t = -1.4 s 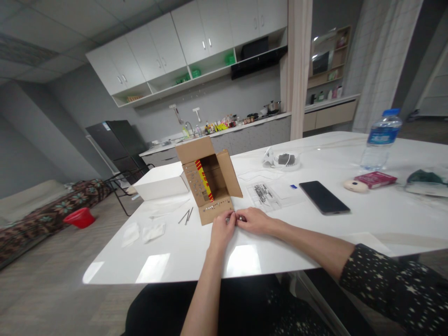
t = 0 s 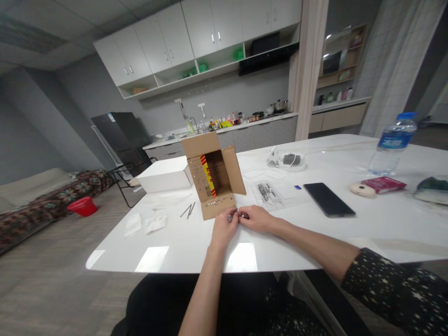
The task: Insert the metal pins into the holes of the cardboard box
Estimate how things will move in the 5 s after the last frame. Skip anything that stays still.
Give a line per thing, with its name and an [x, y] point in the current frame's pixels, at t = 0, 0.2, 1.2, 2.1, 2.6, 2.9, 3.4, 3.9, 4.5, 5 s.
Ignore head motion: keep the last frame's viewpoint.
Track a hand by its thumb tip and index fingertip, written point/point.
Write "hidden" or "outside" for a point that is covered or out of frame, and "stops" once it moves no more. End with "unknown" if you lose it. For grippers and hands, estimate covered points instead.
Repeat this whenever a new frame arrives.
left hand: [236, 214]/[240, 211] [235, 214]/[238, 209] [230, 210]/[233, 211] stops

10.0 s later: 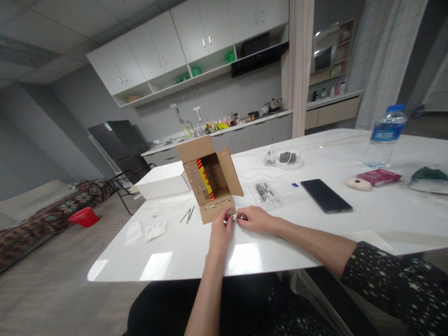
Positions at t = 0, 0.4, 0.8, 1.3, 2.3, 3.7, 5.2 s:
left hand: [231, 217]/[231, 209] [230, 215]/[232, 209] [230, 214]/[233, 210] [231, 215]/[233, 212] [231, 215]/[234, 216] stops

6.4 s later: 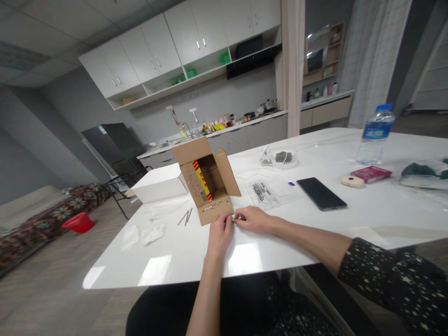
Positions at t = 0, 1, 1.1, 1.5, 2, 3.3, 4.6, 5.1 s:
small metal pin: [230, 219] [230, 220] [230, 220] [230, 220] [230, 220] [227, 220] [224, 217] [215, 196]
left hand: [230, 218]/[234, 221] [231, 219]/[235, 221] [231, 219]/[235, 221] [232, 220]/[235, 221] [231, 221]/[235, 222] [229, 218]/[232, 220] [226, 217]/[229, 212] [218, 199]/[218, 195]

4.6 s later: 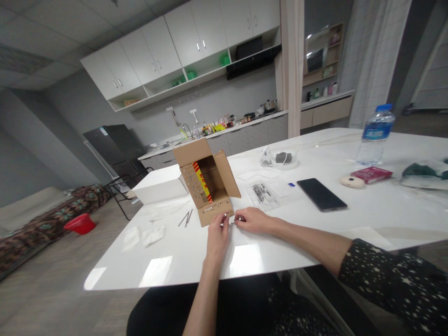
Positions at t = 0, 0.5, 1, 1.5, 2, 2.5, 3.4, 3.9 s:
small metal pin: [225, 218] [216, 197] [216, 205] [216, 206] [218, 207] [215, 206] [215, 206] [218, 208]
left hand: [227, 218]/[229, 213] [218, 200]/[219, 196] [219, 207]/[220, 205] [218, 208]/[219, 207] [220, 209]/[222, 207] [217, 209]/[220, 207] [217, 209]/[219, 208] [221, 211]/[223, 211]

